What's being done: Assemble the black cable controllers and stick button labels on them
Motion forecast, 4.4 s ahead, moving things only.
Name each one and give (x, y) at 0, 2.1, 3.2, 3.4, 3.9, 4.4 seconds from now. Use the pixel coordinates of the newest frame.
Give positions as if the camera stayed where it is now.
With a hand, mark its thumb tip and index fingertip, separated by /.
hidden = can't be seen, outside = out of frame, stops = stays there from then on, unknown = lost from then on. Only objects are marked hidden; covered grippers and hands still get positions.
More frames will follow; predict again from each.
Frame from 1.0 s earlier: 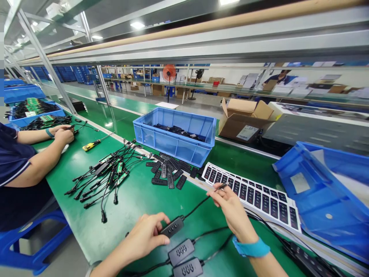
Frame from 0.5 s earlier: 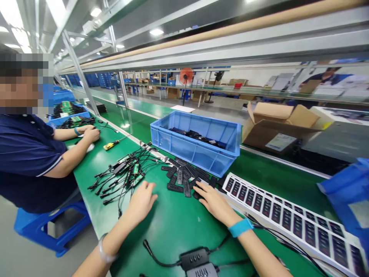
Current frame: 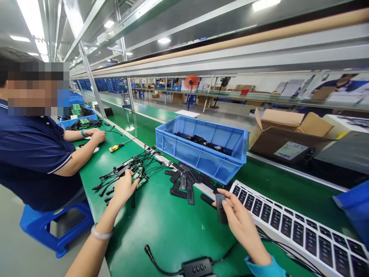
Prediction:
cabled controller body with green circuit board: (135, 177) (125, 163) (167, 186) (194, 217) (177, 208) (181, 213)
black plastic controller cover: (221, 208) hidden (214, 228) (217, 236) hidden hidden
left hand: (138, 179)/(134, 175) (128, 160)/(126, 158) (168, 194)/(165, 185) (204, 242)/(202, 220) (185, 226)/(184, 208) (186, 229)/(186, 212)

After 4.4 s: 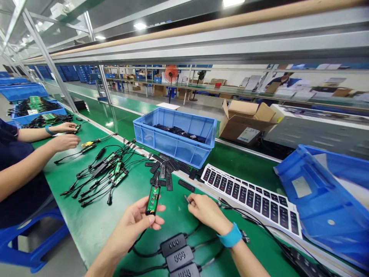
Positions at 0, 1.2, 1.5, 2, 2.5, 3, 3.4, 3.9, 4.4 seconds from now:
cabled controller body with green circuit board: (153, 200) (168, 216) (170, 214) (165, 214) (172, 239) stops
black plastic controller cover: hidden (170, 217) (172, 214) (165, 212) (172, 238) stops
cabled controller body with green circuit board: hidden hidden hidden hidden hidden (121, 168) (157, 195) (170, 214) (170, 212)
black plastic controller cover: (186, 185) (186, 185) (186, 185) (186, 185) (186, 185) (184, 183) (176, 209) (174, 219) (173, 214)
left hand: (159, 214)/(161, 198) (175, 231)/(179, 220) (171, 226)/(175, 230) (157, 223)/(164, 212) (137, 193)/(139, 186) (126, 170)/(124, 169) (164, 213)/(165, 197) (178, 246)/(182, 213) (174, 228)/(178, 222)
right hand: (192, 206)/(189, 208) (176, 206)/(178, 199) (176, 204)/(174, 213) (208, 177)/(208, 176) (190, 192)/(188, 188) (193, 186)/(188, 184) (187, 201)/(188, 200) (182, 205)/(182, 207) (180, 202)/(178, 195)

